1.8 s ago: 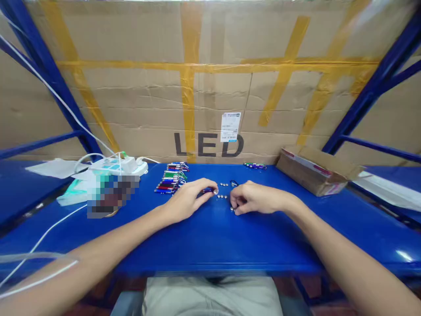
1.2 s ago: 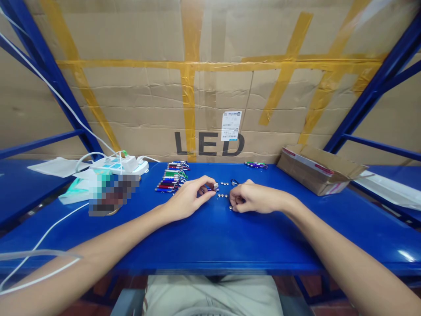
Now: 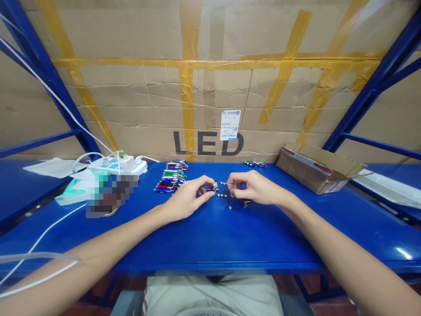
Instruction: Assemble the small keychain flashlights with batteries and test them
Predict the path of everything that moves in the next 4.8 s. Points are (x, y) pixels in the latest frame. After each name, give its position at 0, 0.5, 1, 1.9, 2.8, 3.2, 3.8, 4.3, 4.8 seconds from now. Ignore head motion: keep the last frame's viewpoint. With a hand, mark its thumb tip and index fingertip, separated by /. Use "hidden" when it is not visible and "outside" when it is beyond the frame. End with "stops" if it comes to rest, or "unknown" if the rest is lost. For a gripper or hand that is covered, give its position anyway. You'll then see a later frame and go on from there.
silver button battery: (230, 207) (230, 207) (230, 207) (230, 207) (230, 207) hidden hidden hidden (223, 184)
right hand: (233, 193)/(231, 193) (226, 188)/(224, 187) (221, 185)/(224, 184) (219, 188)/(220, 188) (225, 185)/(229, 185) (229, 211)/(231, 208) (232, 210)/(234, 211) (227, 205)/(231, 206) (226, 186)/(226, 186)

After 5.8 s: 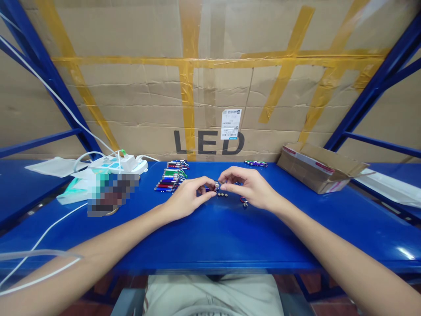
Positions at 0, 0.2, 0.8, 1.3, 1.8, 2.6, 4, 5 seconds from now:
silver flashlight end cap: (245, 205) (245, 205) (245, 205) (245, 205) (245, 205) hidden (222, 185) (220, 186)
right hand: (221, 187)/(221, 183) (219, 188)/(224, 185) (218, 190)/(219, 186) (216, 191)/(221, 188) (227, 175)/(228, 178) (244, 211)/(246, 208) (224, 183)/(225, 185) (220, 186)/(224, 190)

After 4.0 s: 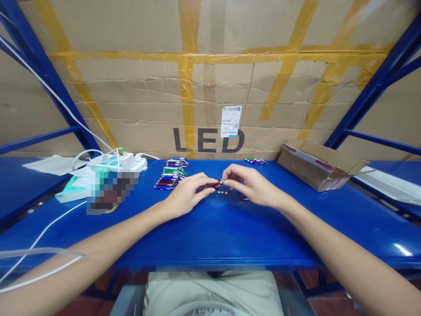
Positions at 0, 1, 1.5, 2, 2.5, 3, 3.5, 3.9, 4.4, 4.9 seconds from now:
left hand: (214, 189)/(220, 184) (213, 189)/(216, 186) (211, 188)/(216, 185) (213, 187)/(218, 186) (213, 190)/(212, 188) (212, 186)/(211, 185) (212, 183)/(217, 183) (214, 186)/(217, 186) stops
right hand: (223, 181)/(225, 183) (220, 184)/(224, 187) (220, 183)/(224, 187) (225, 183)/(221, 187) (216, 187)/(223, 190) (217, 184)/(223, 187) (223, 182)/(220, 184) (224, 184)/(222, 190) (222, 185)/(223, 191) (222, 185)/(227, 191)

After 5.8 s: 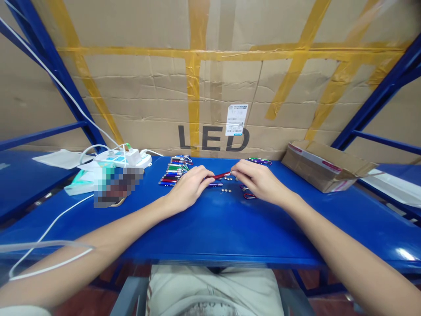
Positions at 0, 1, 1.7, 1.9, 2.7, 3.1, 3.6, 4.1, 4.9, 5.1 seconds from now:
red flashlight body: (219, 176) (216, 180) (217, 183) (218, 184) (217, 194) (218, 195) (218, 188) (218, 180) (221, 178) (220, 174)
silver flashlight end cap: (228, 175) (226, 180) (225, 182) (226, 185) (224, 195) (225, 196) (225, 189) (224, 179) (226, 175) (225, 170)
red carabiner clip: (249, 196) (249, 196) (249, 196) (249, 196) (248, 195) (245, 196) (239, 178) (229, 174) (223, 181) (220, 181)
left hand: (214, 179)/(215, 179) (219, 185)/(218, 179) (218, 184)/(219, 182) (219, 187)/(219, 185) (220, 196)/(220, 194) (220, 196)/(219, 195) (218, 189)/(218, 189) (217, 181)/(219, 182) (222, 179)/(220, 180) (221, 176)/(220, 180)
right hand: (234, 173)/(232, 177) (229, 176)/(233, 186) (248, 190)/(255, 190) (249, 197)/(254, 193) (250, 200)/(253, 196) (249, 202)/(252, 200) (239, 181)/(241, 180) (230, 177)/(224, 176) (223, 183)/(224, 184) (223, 185)/(218, 183)

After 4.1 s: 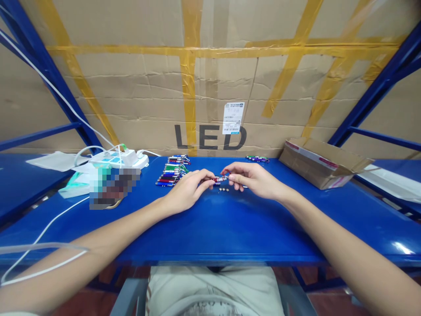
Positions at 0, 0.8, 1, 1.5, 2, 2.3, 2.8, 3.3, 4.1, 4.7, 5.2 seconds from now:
red flashlight body: (215, 179) (218, 177) (217, 173) (217, 174) (215, 174) (214, 176) (215, 177) (216, 177) (215, 176) (213, 176) (216, 193)
silver flashlight end cap: (221, 178) (223, 174) (221, 169) (221, 169) (219, 173) (218, 175) (219, 176) (220, 177) (219, 175) (219, 175) (223, 194)
red carabiner clip: (226, 173) (220, 181) (217, 180) (217, 181) (227, 169) (226, 170) (226, 171) (225, 172) (224, 173) (227, 175) (233, 194)
left hand: (214, 180)/(216, 182) (218, 178)/(218, 180) (218, 175)/(217, 179) (218, 175)/(217, 178) (212, 176)/(219, 173) (213, 178)/(219, 175) (213, 179)/(219, 176) (212, 180)/(219, 176) (212, 178)/(219, 175) (213, 179)/(217, 173) (218, 195)/(218, 192)
right hand: (227, 176)/(221, 175) (220, 183)/(221, 184) (220, 185)/(215, 182) (222, 185)/(215, 185) (230, 173)/(224, 169) (229, 174)/(222, 168) (229, 174)/(223, 170) (227, 174)/(222, 170) (227, 178)/(220, 173) (233, 176)/(226, 175) (236, 194)/(236, 194)

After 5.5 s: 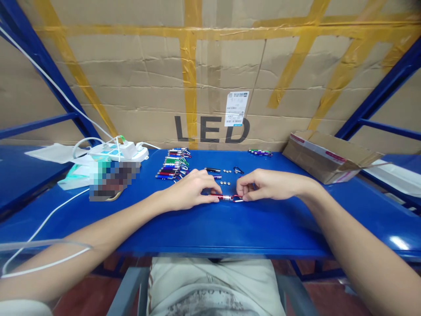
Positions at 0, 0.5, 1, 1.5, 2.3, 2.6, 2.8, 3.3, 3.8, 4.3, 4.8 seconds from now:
red flashlight body: (220, 197) (224, 206) (225, 210) stops
silver flashlight end cap: (227, 197) (230, 206) (233, 211) stops
red carabiner clip: (236, 198) (239, 206) (242, 211) stops
silver button battery: (222, 183) (222, 183) (222, 183) (222, 183) hidden hidden hidden (226, 173) (225, 170) stops
left hand: (220, 200)/(221, 197) (223, 211)/(222, 205) (223, 214)/(223, 210) (214, 181)/(218, 176) (208, 179)/(208, 178) (211, 174)/(210, 173) (213, 175)/(216, 173) (216, 177)/(221, 176) (213, 174)/(215, 170) (215, 178)/(218, 175) (216, 179)/(217, 176)
right hand: (241, 200)/(243, 202) (245, 214)/(250, 207) (245, 181)/(247, 178) (235, 178)/(233, 176) (222, 183)/(221, 185) (223, 184)/(224, 186) (224, 179)/(224, 182) (228, 175)/(227, 175) (226, 171)/(226, 170) (225, 171)/(222, 168) (225, 171)/(223, 168)

